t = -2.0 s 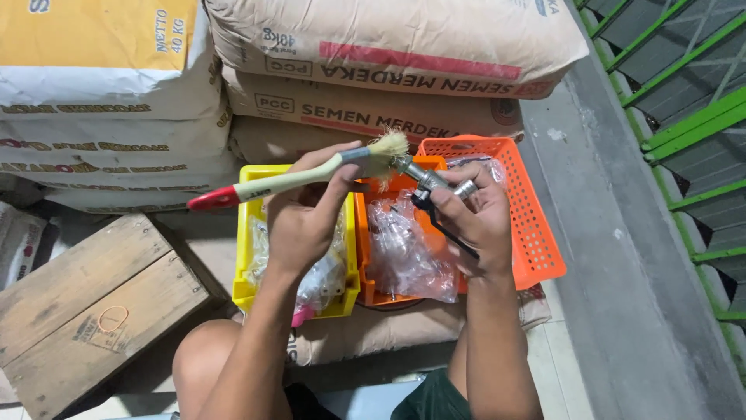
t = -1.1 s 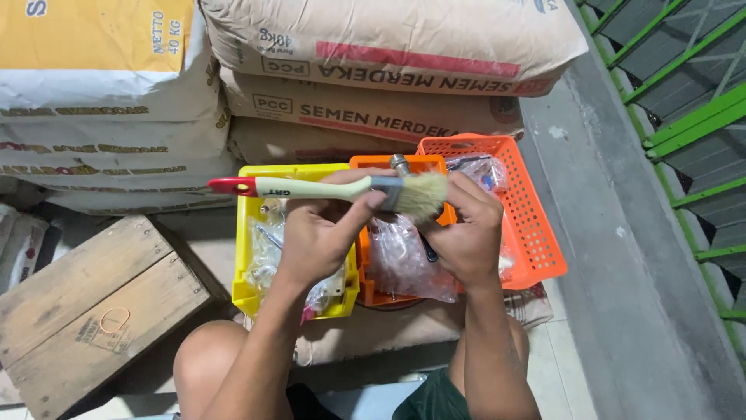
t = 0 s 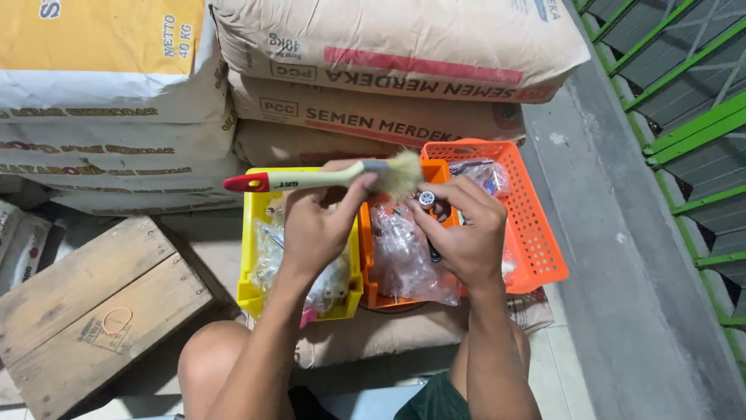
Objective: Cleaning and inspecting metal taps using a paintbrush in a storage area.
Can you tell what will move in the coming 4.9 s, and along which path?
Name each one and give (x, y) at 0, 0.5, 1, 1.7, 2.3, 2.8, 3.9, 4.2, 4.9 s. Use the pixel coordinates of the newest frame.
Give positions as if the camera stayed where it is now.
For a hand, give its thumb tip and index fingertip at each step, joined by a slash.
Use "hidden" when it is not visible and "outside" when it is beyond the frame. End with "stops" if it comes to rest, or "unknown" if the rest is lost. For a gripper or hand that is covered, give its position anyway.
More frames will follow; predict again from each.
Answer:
cream paintbrush with red tip: (330, 178) (351, 195) (332, 193) (324, 172) (330, 171) (326, 168) (335, 175) (354, 184) (307, 160)
metal tap with black lever: (428, 207) (460, 180) (471, 157) (443, 192) (425, 196) (438, 183) (439, 176) (460, 163) (441, 175)
left hand: (372, 181)/(372, 168) (394, 202)/(393, 181) (379, 187)/(380, 163) (354, 169)/(365, 176) (365, 167)/(370, 177) (354, 161)/(365, 178) (370, 169)/(376, 163) (392, 187)/(396, 176) (306, 145)/(325, 162)
right hand: (411, 199)/(417, 186) (464, 175)/(472, 165) (453, 179)/(471, 174) (415, 196)/(430, 170) (420, 199)/(427, 172) (434, 194)/(444, 185) (442, 184)/(437, 178) (470, 167)/(464, 153) (452, 184)/(445, 167)

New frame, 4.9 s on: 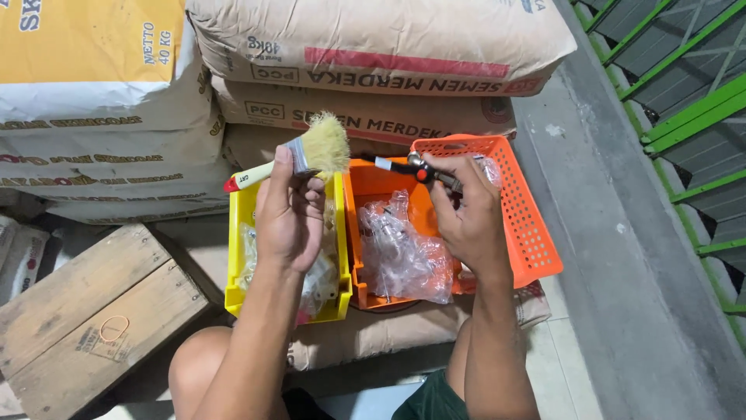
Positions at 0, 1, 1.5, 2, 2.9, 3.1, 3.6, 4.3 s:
cream paintbrush with red tip: (286, 163) (303, 167) (306, 171) (324, 184) (282, 169) (283, 180) (307, 180) (315, 185)
metal tap with black lever: (423, 173) (445, 163) (416, 186) (435, 196) (438, 181) (448, 168) (440, 174) (435, 184)
left hand: (284, 148)/(304, 164) (307, 160)/(326, 177) (322, 162)/(337, 161) (359, 181)/(366, 170) (319, 161)/(316, 146) (320, 167)/(320, 149) (350, 177)/(350, 159) (361, 184)/(355, 178)
right hand: (435, 182)/(427, 165) (453, 174)/(452, 158) (425, 193)/(420, 175) (425, 191)/(422, 179) (450, 187)/(449, 168) (459, 180)/(457, 166) (447, 179)/(444, 169) (438, 188)/(439, 175)

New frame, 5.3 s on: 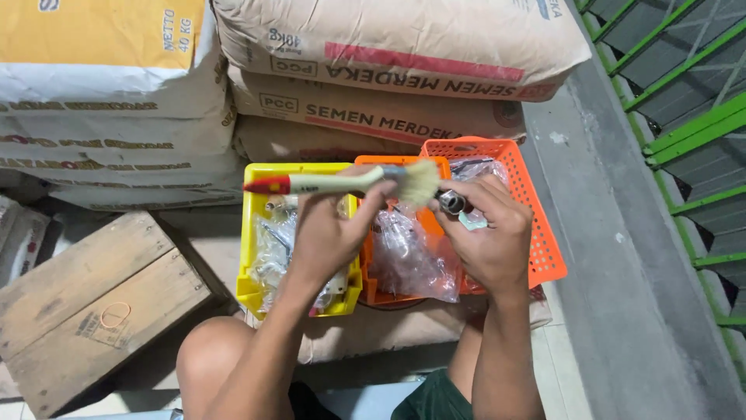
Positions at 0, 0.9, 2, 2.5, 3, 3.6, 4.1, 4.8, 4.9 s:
cream paintbrush with red tip: (346, 183) (326, 170) (329, 181) (378, 195) (486, 161) (523, 201) (522, 216) (504, 218) (501, 219)
metal tap with black lever: (450, 201) (467, 181) (445, 182) (402, 192) (402, 194) (402, 190) stops
left hand: (396, 199)/(391, 183) (365, 174)/(366, 166) (367, 188)/(366, 190) (403, 210)/(409, 208) (400, 202)/(396, 162) (389, 186)/(402, 222) (387, 193)/(394, 223) (393, 194)/(399, 176) (402, 207)/(402, 179)
right hand: (431, 198)/(435, 187) (473, 189)/(484, 174) (445, 176)/(445, 170) (455, 187)/(424, 154) (469, 191)/(480, 161) (465, 192)/(479, 172) (473, 199)/(472, 171) (472, 199)/(476, 164) (473, 203)/(483, 168)

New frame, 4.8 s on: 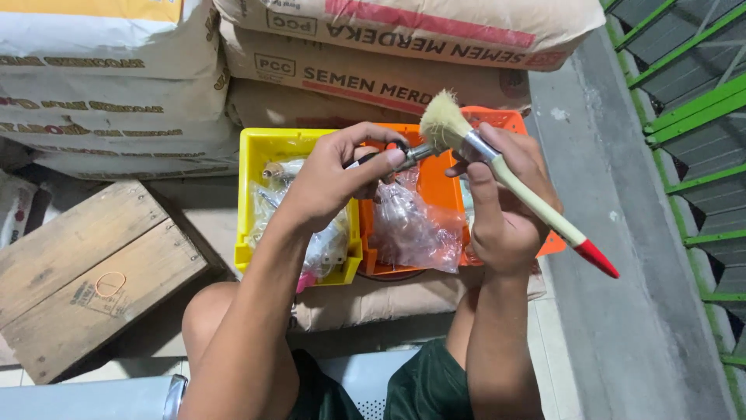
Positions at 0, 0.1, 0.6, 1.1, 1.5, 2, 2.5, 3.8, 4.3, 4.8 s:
cream paintbrush with red tip: (513, 183) (510, 184) (511, 193) (488, 204) (482, 216) (502, 206) (505, 206) (513, 211) (504, 240) (513, 208)
metal tap with black lever: (403, 155) (402, 153) (383, 129) (386, 137) (394, 132) (401, 139) (401, 150) (407, 155) stops
left hand: (396, 158)/(402, 141) (405, 172)/(406, 143) (364, 119)/(386, 150) (383, 144)/(396, 182) (378, 126)/(396, 171) (386, 134)/(388, 180) (390, 140)/(391, 186) (395, 145)/(379, 189) stops
right hand: (480, 163)/(486, 126) (481, 167)/(493, 130) (473, 185)/(479, 152) (449, 183)/(452, 158) (435, 198)/(437, 169) (455, 186)/(457, 157) (461, 186)/(466, 151) (466, 193)/(470, 159) (459, 244)/(449, 221) (466, 186)/(467, 159)

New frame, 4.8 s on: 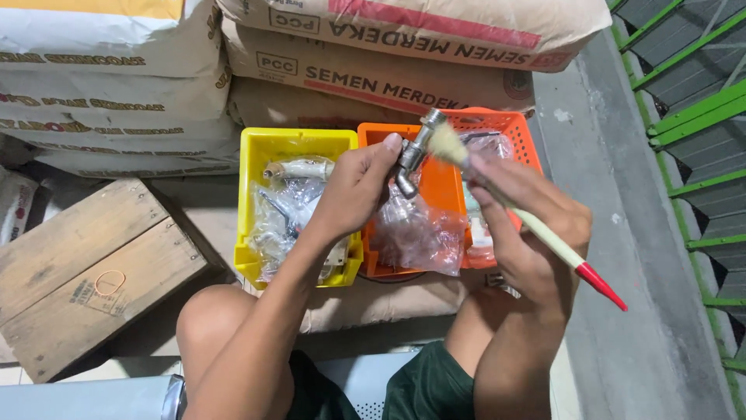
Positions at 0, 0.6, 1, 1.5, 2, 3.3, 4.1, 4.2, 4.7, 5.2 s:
cream paintbrush with red tip: (519, 212) (529, 224) (522, 240) (530, 251) (526, 246) (541, 226) (562, 221) (546, 237) (561, 234) (563, 204)
metal tap with black lever: (414, 155) (415, 174) (420, 168) (409, 168) (411, 165) (412, 153) (390, 144) (392, 148) (409, 161) (422, 175)
left hand: (398, 143)/(386, 186) (407, 156)/(387, 198) (404, 156)/(395, 204) (398, 150)/(375, 197) (399, 151)/(374, 197) (399, 142)/(381, 184) (371, 133)/(373, 180) (374, 134)/(375, 179) (394, 145)/(383, 195) (408, 159)/(396, 203)
right hand: (471, 188)/(473, 161) (477, 204)/(476, 176) (467, 234)/(460, 206) (477, 252)/(469, 225) (474, 237)/(465, 218) (498, 195)/(505, 167) (503, 199)/(511, 174) (475, 225)/(477, 200) (500, 222)/(500, 196) (522, 175)/(526, 148)

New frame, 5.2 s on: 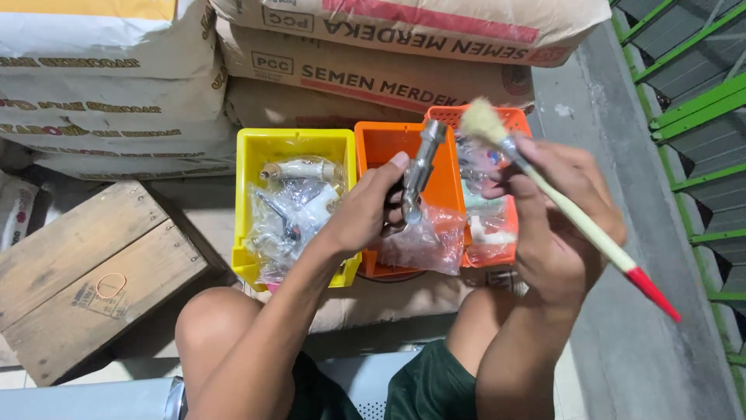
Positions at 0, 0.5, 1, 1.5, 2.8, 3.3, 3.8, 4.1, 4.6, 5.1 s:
cream paintbrush with red tip: (559, 202) (539, 230) (515, 146) (511, 147) (521, 186) (496, 193) (516, 186) (502, 195) (525, 189) (528, 197)
metal tap with black lever: (417, 174) (433, 189) (420, 181) (423, 156) (385, 140) (374, 168) (384, 166) (380, 157) (378, 170) (380, 148)
left hand: (403, 158)/(392, 203) (412, 174)/(422, 209) (419, 195)/(429, 165) (404, 165)/(385, 107) (380, 143)/(396, 135) (372, 143)/(395, 159) (386, 151)/(405, 156) (390, 159)/(394, 150) (374, 137)/(388, 183) (403, 163)/(393, 151)
right hand: (517, 173)/(521, 145) (480, 211)/(475, 190) (482, 164)/(462, 156) (460, 153)/(458, 141) (500, 173)/(508, 121) (466, 188)/(481, 138) (489, 180)/(495, 136) (467, 200)/(479, 151) (488, 183)/(486, 158) (487, 180)/(504, 140)

